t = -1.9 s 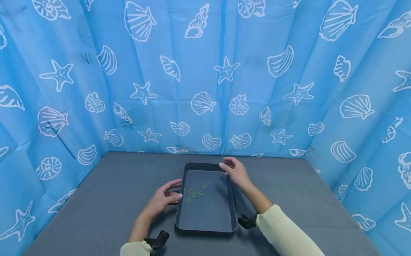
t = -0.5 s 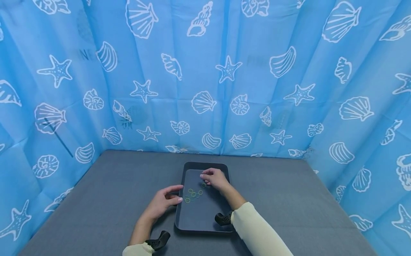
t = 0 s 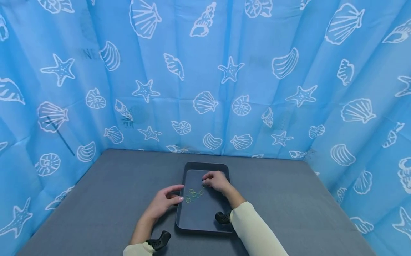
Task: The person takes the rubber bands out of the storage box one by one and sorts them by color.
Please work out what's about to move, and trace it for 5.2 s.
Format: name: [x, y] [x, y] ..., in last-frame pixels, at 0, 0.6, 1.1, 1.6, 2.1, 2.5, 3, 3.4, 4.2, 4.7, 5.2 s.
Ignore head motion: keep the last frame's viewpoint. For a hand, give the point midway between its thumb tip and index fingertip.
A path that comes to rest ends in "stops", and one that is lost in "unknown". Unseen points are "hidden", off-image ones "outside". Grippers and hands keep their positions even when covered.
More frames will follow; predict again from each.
yellow rubber band: [204, 185] [204, 185] [204, 186] [203, 186] [203, 183] [209, 178] [224, 178] [235, 178] [240, 181] stops
right hand: [207, 181] [208, 185] [207, 186] [207, 185] [208, 181] [214, 177] [230, 175] [240, 177] [245, 181] [245, 179] [245, 173]

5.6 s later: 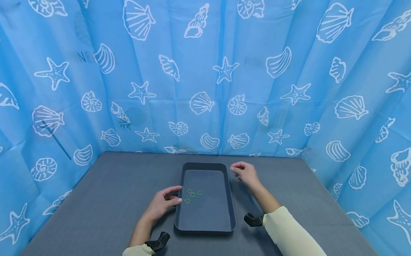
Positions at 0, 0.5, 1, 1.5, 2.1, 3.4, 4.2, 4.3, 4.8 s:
yellow rubber band: [200, 192] [200, 192] [200, 192] [200, 192] [200, 192] [199, 193] [202, 186] [204, 185] [216, 179]
right hand: [236, 167] [222, 167] [211, 171] [203, 180] [202, 190] [203, 191] [207, 184] [208, 182] [220, 177]

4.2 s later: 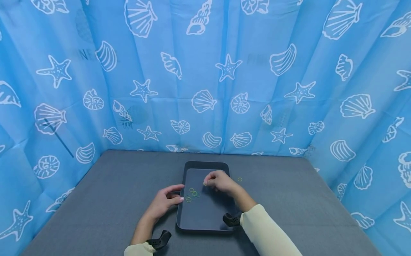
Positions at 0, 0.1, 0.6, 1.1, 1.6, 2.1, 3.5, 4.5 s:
yellow rubber band: [204, 186] [206, 184] [218, 178] [232, 177] [238, 181] [241, 184] [241, 183] hidden
right hand: [209, 183] [210, 182] [222, 176] [237, 175] [243, 180] [245, 183] [245, 182] [233, 171]

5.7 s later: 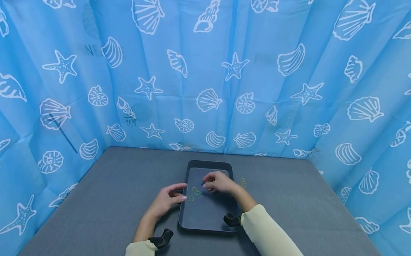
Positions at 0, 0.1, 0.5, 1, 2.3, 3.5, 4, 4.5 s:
green rubber band: [196, 190] [196, 190] [196, 190] [196, 190] [197, 193] [223, 176] [238, 176] [245, 179]
right hand: [207, 184] [205, 185] [202, 188] [201, 192] [202, 191] [227, 174] [243, 173] [251, 177]

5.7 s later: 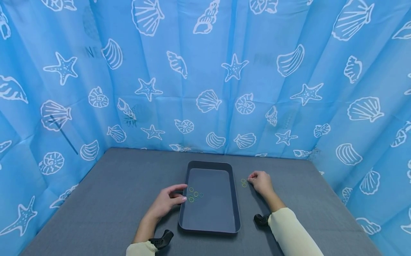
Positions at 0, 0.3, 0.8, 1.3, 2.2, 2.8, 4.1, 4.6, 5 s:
right hand: [253, 180] [254, 179] [248, 174] [231, 173] [209, 186] [206, 195] stops

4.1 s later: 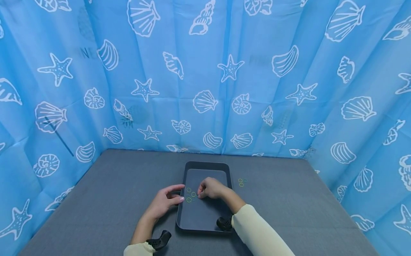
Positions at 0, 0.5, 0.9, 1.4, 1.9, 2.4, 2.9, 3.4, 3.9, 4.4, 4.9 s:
green rubber band: [198, 196] [198, 195] [198, 195] [198, 195] [198, 195] [204, 183] [216, 177] [233, 179] [244, 187] [247, 187] [247, 186]
right hand: [203, 197] [203, 197] [203, 196] [203, 196] [203, 194] [208, 182] [221, 175] [238, 177] [249, 186] [251, 185] [252, 184]

